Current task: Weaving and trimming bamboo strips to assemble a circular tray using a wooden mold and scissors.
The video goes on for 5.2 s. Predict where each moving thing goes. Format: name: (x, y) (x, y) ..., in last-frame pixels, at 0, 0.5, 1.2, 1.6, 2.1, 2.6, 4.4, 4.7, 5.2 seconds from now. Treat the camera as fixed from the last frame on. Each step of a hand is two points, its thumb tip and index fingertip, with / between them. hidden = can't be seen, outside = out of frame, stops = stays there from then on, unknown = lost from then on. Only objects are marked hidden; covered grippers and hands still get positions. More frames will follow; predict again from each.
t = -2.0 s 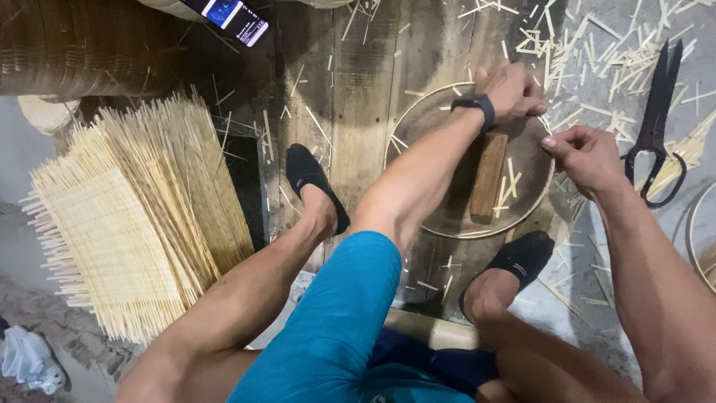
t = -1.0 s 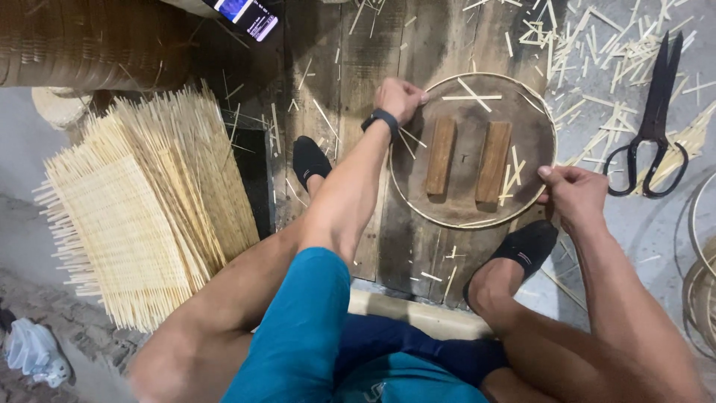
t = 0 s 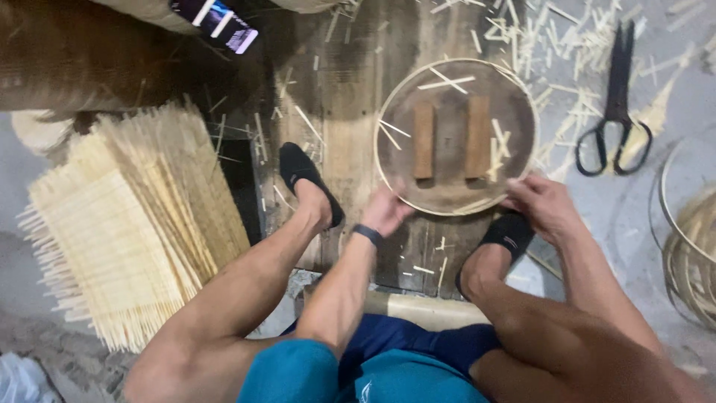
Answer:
round wooden mold with two handles: (456, 138) (452, 133) (508, 101) (534, 168) (528, 139) hidden (433, 132) stops
round woven bamboo tray: (456, 138) (448, 133) (508, 56) (379, 66) (424, 100) (471, 99) hidden hidden hidden
left hand: (402, 180)/(409, 179) (407, 181)/(407, 175) (448, 94)/(449, 66) (286, 36)/(306, 68) (337, 44)/(351, 58) (472, 151)/(484, 129) unknown
right hand: (509, 184)/(504, 184) (500, 182)/(507, 170) (489, 125)/(482, 107) (548, 172)/(527, 152) (519, 167)/(513, 177) (528, 164)/(532, 167) (489, 200)/(496, 202) (491, 198)/(497, 200) (490, 202)/(496, 209)

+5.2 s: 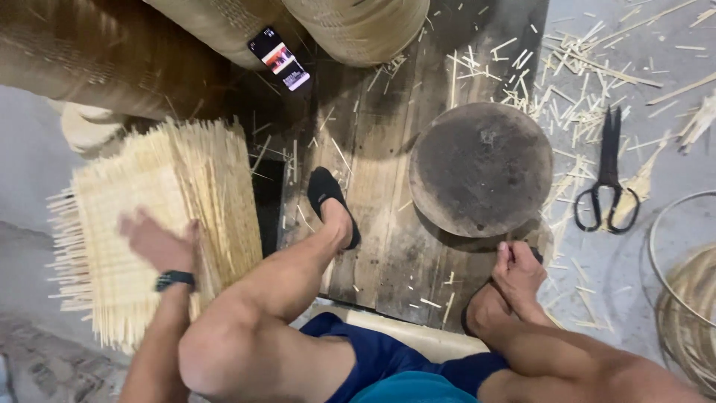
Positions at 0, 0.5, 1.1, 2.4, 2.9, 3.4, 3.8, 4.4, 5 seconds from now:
square woven bamboo mat: (125, 246) (125, 237) (123, 239) (136, 247) (497, 158) (485, 149) (489, 152) (481, 164) (487, 165)
left hand: (204, 222)/(148, 205) (186, 233)/(157, 227) (186, 235)/(154, 239) (91, 206)/(50, 179) (448, 230)/(465, 211) (408, 152)/(391, 148) (414, 160)/(408, 157) (408, 169)/(399, 167) (449, 224)/(479, 184)
right hand: (502, 245)/(506, 252) (503, 243)/(505, 248) (501, 213)/(493, 220) (506, 217)/(493, 218) (575, 189)/(560, 185) (544, 181)/(546, 171) (549, 185)/(549, 177) (541, 197)/(544, 190) (546, 200)/(549, 193)

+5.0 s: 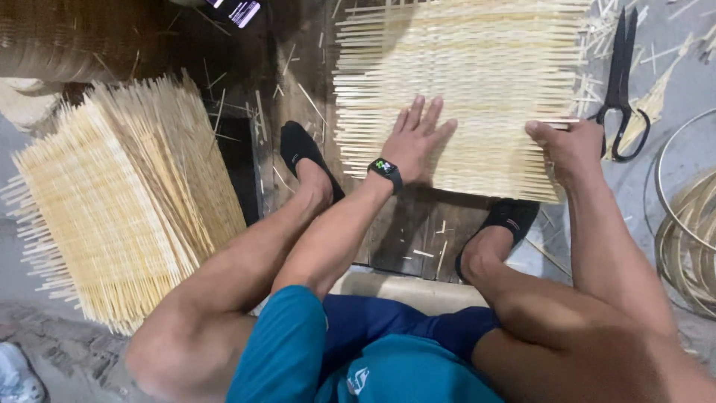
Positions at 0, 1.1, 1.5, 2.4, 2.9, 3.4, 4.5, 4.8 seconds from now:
square woven bamboo mat: (461, 95) (451, 104) stops
thin bamboo hoop: (696, 179) (696, 179) (699, 182) (466, 56) (468, 81) (468, 136) (450, 96) (453, 102)
left hand: (424, 167)/(456, 119) (441, 193)/(444, 196) (445, 85)/(471, 79) (317, 79)/(334, 105) (325, 69)/(336, 96) (354, 93)/(352, 124) (343, 95)/(356, 90) (368, 102)/(362, 95)
right hand: (530, 130)/(535, 122) (636, 186)/(674, 177) (667, 243)/(642, 209) (635, 56)/(584, 64) (637, 52)/(592, 75) (569, 38)/(574, 70) (545, 104)/(550, 83) (539, 102)/(545, 79)

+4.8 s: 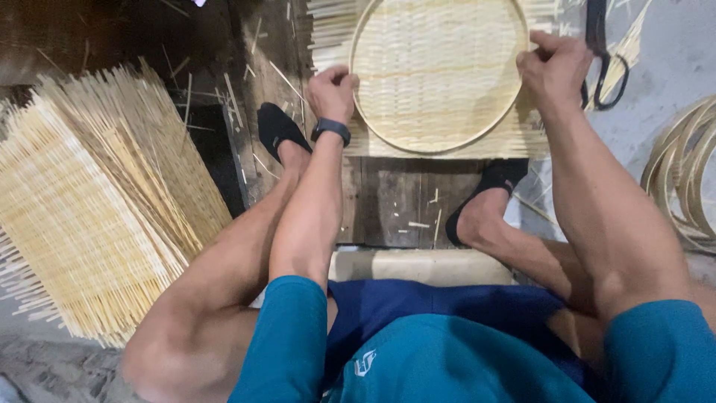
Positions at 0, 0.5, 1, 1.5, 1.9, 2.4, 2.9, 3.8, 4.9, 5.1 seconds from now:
square woven bamboo mat: (439, 67) (439, 67) (439, 67) (439, 67) (441, 51) (444, 58) (428, 64) (433, 67) (425, 75) (443, 66)
thin bamboo hoop: (440, 65) (436, 54) (440, 54) (439, 66) (446, 59) (444, 69) (431, 71) (435, 70) (429, 77) (444, 68)
left hand: (352, 76)/(346, 69) (351, 64)/(342, 56) (354, 66)/(347, 58) (352, 83)/(347, 73) outside outside outside outside (360, 7)/(371, 46) (368, 13)/(362, 32)
right hand: (527, 54)/(531, 30) (522, 43)/(531, 31) (523, 47)/(530, 39) (518, 68)/(525, 59) (403, 155)/(397, 105) (394, 157)/(393, 119) outside outside/(485, 13) outside (541, 48)/(549, 37)

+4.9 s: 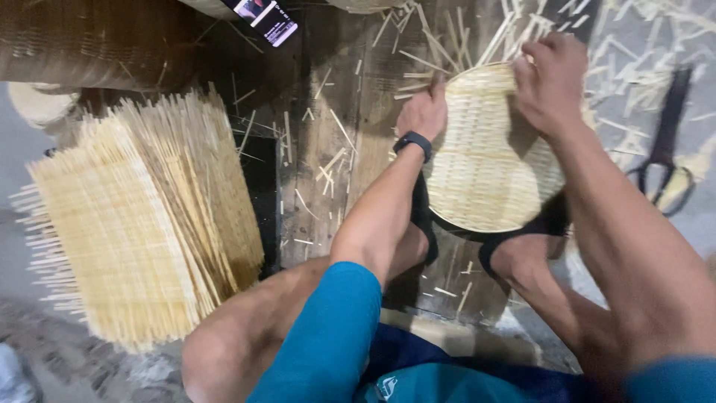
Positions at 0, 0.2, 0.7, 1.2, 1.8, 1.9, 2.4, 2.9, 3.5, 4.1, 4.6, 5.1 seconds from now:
round wooden mold with two handles: hidden hidden hidden (540, 143) (506, 157) (498, 159) (502, 152) (506, 155) (510, 154) (511, 158) (503, 156) (505, 156)
square woven bamboo mat: (492, 148) (509, 138) (506, 139) (544, 163) (506, 163) (498, 163) (503, 152) (506, 155) (511, 154) (512, 158) (503, 156) (506, 156)
thin bamboo hoop: (494, 148) (509, 139) (506, 139) (544, 163) hidden hidden hidden hidden hidden hidden hidden hidden
large black scissors: (665, 148) (665, 148) (665, 148) (665, 148) (665, 148) (665, 154) (682, 189) (633, 151) (626, 139) (634, 150) (611, 141) (610, 131)
left hand: (439, 75)/(439, 106) (444, 81)/(433, 93) (431, 110)/(413, 109) (426, 131)/(422, 93) (513, 133)/(444, 116) (540, 142)/(464, 124) (531, 175)/(481, 104) (528, 177)/(489, 106) (525, 191)/(502, 107) (500, 205)/(532, 120) (492, 211)/(538, 135) (531, 196)/(490, 119)
right hand: (522, 74)/(526, 67) (619, 146)/(627, 136) (571, 165)/(578, 166) (701, 149)/(653, 148) (633, 194)/(666, 187) (626, 198)/(666, 189) (621, 210)/(647, 225) (590, 178)/(626, 176) (620, 162)/(647, 171) (634, 173)/(647, 180) (614, 159)/(632, 170) (607, 156)/(631, 160)

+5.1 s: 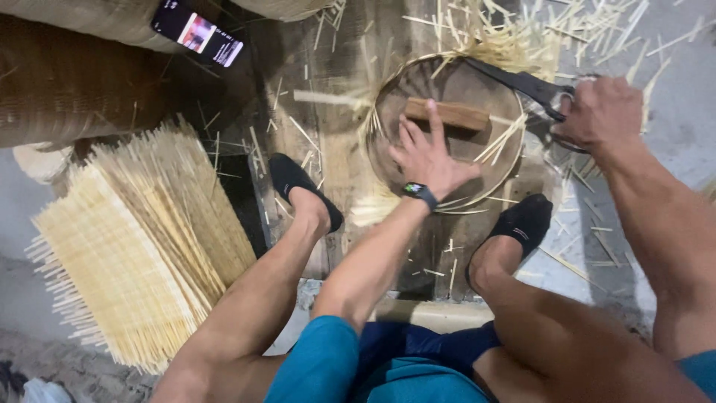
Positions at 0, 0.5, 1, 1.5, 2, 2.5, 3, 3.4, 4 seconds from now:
large black scissors: (535, 88) (557, 106) (551, 104) (514, 106) (510, 108) (532, 101) (540, 101) (561, 115) (550, 112)
left hand: (485, 167)/(423, 99) (479, 176)/(435, 99) (477, 177)/(436, 99) (461, 200)/(465, 111) (500, 172)/(449, 110) (476, 187)/(455, 114) (454, 195)/(467, 123) (432, 185)/(467, 135) (429, 179)/(462, 147)
right hand: (567, 110)/(592, 110) (557, 145)/(588, 139) (546, 118)/(585, 105) (552, 119)/(592, 108) (554, 133)/(601, 112) (552, 125)/(587, 103) (557, 119)/(594, 96) (576, 127)/(604, 121) (563, 128)/(596, 116)

